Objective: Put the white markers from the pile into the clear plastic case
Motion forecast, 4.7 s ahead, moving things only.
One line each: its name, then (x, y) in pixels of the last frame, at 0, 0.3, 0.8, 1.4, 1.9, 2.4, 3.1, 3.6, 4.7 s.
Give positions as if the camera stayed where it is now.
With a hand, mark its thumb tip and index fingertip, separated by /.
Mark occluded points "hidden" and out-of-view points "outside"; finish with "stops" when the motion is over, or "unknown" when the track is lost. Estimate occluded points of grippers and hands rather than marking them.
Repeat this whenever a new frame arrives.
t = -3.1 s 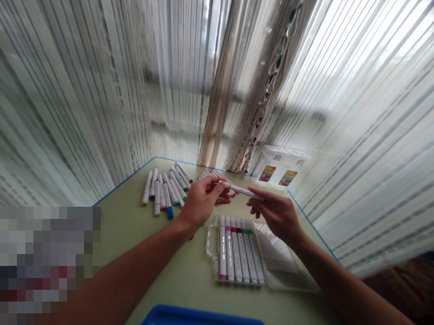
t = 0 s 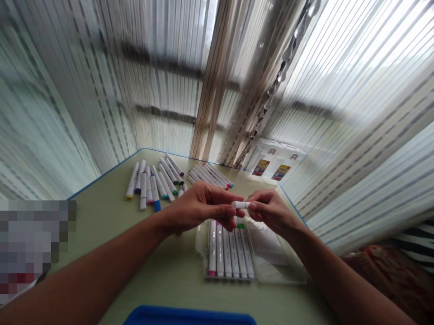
white marker with a thin dark band: (252, 206) (249, 206) (247, 204) (245, 201) (242, 205) (239, 206) (233, 193) (230, 189) (249, 192)
left hand: (238, 214)/(247, 199) (239, 205)/(244, 206) (239, 212)/(242, 202) (236, 204)/(237, 203) (235, 206)/(231, 208) (235, 210)/(237, 209) (221, 185)/(225, 189) (211, 179)/(216, 180) (236, 197)/(246, 187)
right hand: (248, 207)/(247, 208) (246, 208)/(246, 208) (245, 206)/(245, 205) (239, 203)/(240, 204) (236, 208)/(238, 207) (235, 210)/(237, 211) (244, 196)/(238, 196) (249, 197)/(239, 190) (255, 190)/(255, 192)

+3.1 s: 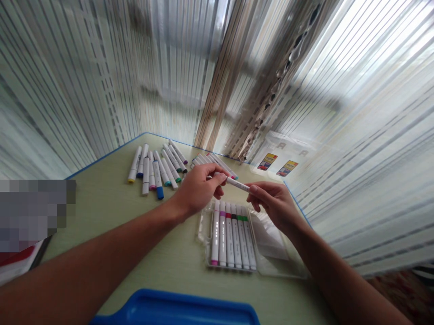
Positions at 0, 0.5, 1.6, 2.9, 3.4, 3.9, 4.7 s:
white marker with a thin dark band: (239, 185) (236, 181) (257, 184) (254, 185) (249, 188) (243, 200) (242, 190)
left hand: (227, 176)/(231, 180) (217, 169)/(222, 170) (245, 188)/(255, 179) (240, 183)/(243, 182) (241, 191)/(238, 189) (241, 197)/(240, 203) (234, 178)/(234, 185)
right hand: (250, 189)/(244, 189) (256, 191)/(245, 182) (263, 183)/(262, 185) (258, 185)/(258, 185) (253, 189)/(253, 188) (238, 204)/(242, 206) (246, 192)/(242, 192)

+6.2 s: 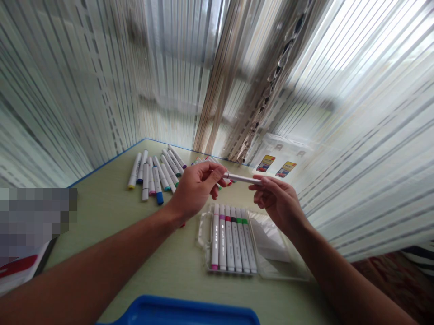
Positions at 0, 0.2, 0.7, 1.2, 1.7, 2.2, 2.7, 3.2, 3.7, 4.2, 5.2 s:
white marker with a thin dark band: (240, 178) (243, 178) (240, 185) (242, 195) (242, 193) (239, 180) (242, 177) (246, 180) (244, 182) (241, 192) (240, 188)
left hand: (226, 170)/(227, 175) (227, 171)/(229, 172) (230, 184)/(231, 185) (239, 197)/(237, 196) (238, 192)/(238, 193) (223, 172)/(228, 176) (224, 173)/(230, 172) (232, 177)/(236, 176) (233, 185)/(234, 183) (237, 195)/(234, 193) (228, 182)/(233, 183)
right hand: (261, 180)/(254, 178) (264, 178)/(257, 177) (257, 183)/(255, 184) (243, 197)/(245, 198) (245, 195)/(244, 195) (261, 181)/(250, 179) (264, 179)/(256, 176) (266, 178)/(259, 177) (262, 179)/(257, 180) (245, 194)/(245, 192) (248, 191)/(244, 188)

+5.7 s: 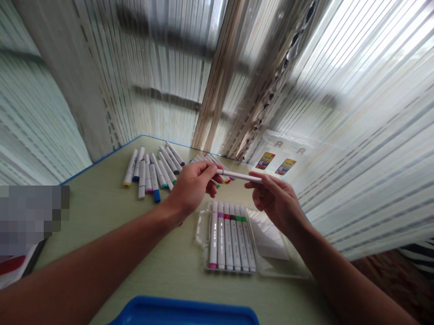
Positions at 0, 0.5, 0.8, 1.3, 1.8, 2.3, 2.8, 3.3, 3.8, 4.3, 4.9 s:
white marker with a thin dark band: (238, 176) (241, 175) (243, 176) (237, 181) (241, 197) (238, 187) (232, 179) (240, 175) (247, 178) (243, 179) (243, 189)
left hand: (219, 168)/(225, 171) (225, 168)/(229, 169) (230, 171)/(232, 170) (233, 182)/(229, 180) (241, 200)/(241, 199) (234, 188)/(236, 184) (230, 177)/(228, 177) (223, 169)/(228, 171) (238, 182)/(243, 173) (230, 177)/(234, 177) (237, 191)/(233, 191)
right hand: (262, 177)/(251, 175) (262, 176)/(254, 175) (264, 173)/(256, 175) (254, 182)/(253, 185) (240, 200)/(244, 198) (246, 191)/(243, 188) (259, 180)/(251, 177) (261, 175)/(256, 176) (261, 175)/(258, 175) (262, 176)/(261, 181) (251, 187)/(251, 189)

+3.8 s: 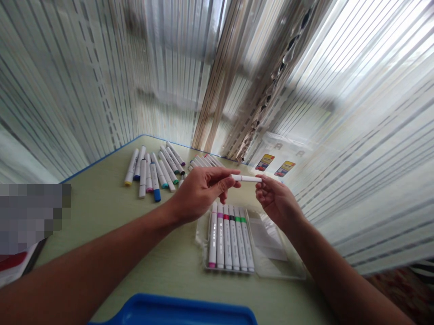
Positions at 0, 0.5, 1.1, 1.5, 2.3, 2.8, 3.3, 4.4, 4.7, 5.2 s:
white marker with a thin dark band: (248, 179) (243, 180) (243, 190) (242, 197) (236, 188) (233, 182) (233, 182) (245, 181) (246, 183) (240, 193)
left hand: (239, 183)/(243, 174) (231, 178)/(235, 178) (237, 192)/(233, 191) (239, 199)/(238, 199) (232, 184)/(232, 185) (219, 173)/(222, 175) (215, 171)/(220, 174) (232, 178)/(240, 177) (233, 182)/(238, 181) (237, 195)/(232, 196)
right hand: (261, 176)/(258, 177) (262, 177)/(261, 182) (251, 188)/(251, 190) (238, 202)/(243, 200) (243, 194)/(240, 190) (255, 188)/(245, 181) (255, 194)/(243, 181) (257, 181)/(254, 183) (255, 183)/(254, 185) (241, 197)/(244, 196)

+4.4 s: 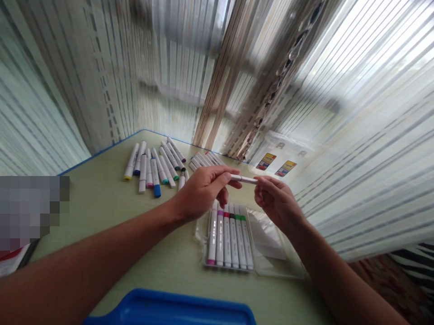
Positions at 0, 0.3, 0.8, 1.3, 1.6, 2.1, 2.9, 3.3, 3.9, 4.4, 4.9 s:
white marker with a thin dark band: (247, 180) (248, 182) (241, 191) (242, 193) (236, 183) (237, 177) (248, 175) (248, 177) (243, 179) (240, 195) (238, 189)
left hand: (234, 176)/(242, 175) (235, 180)/(239, 179) (238, 194)/(233, 194) (238, 193)/(235, 196) (233, 182)/(232, 183) (223, 171)/(227, 177) (234, 176)/(240, 170) (235, 176)/(240, 175) (235, 181)/(236, 181) (239, 197)/(236, 198) (237, 189)/(237, 192)
right hand: (258, 180)/(255, 182) (257, 182)/(255, 184) (241, 195)/(244, 194) (240, 197)/(243, 196) (251, 186)/(246, 182) (262, 179)/(252, 176) (268, 174)/(261, 173) (268, 175)/(261, 175) (266, 176)/(259, 177) (242, 198)/(244, 196) (249, 188)/(246, 188)

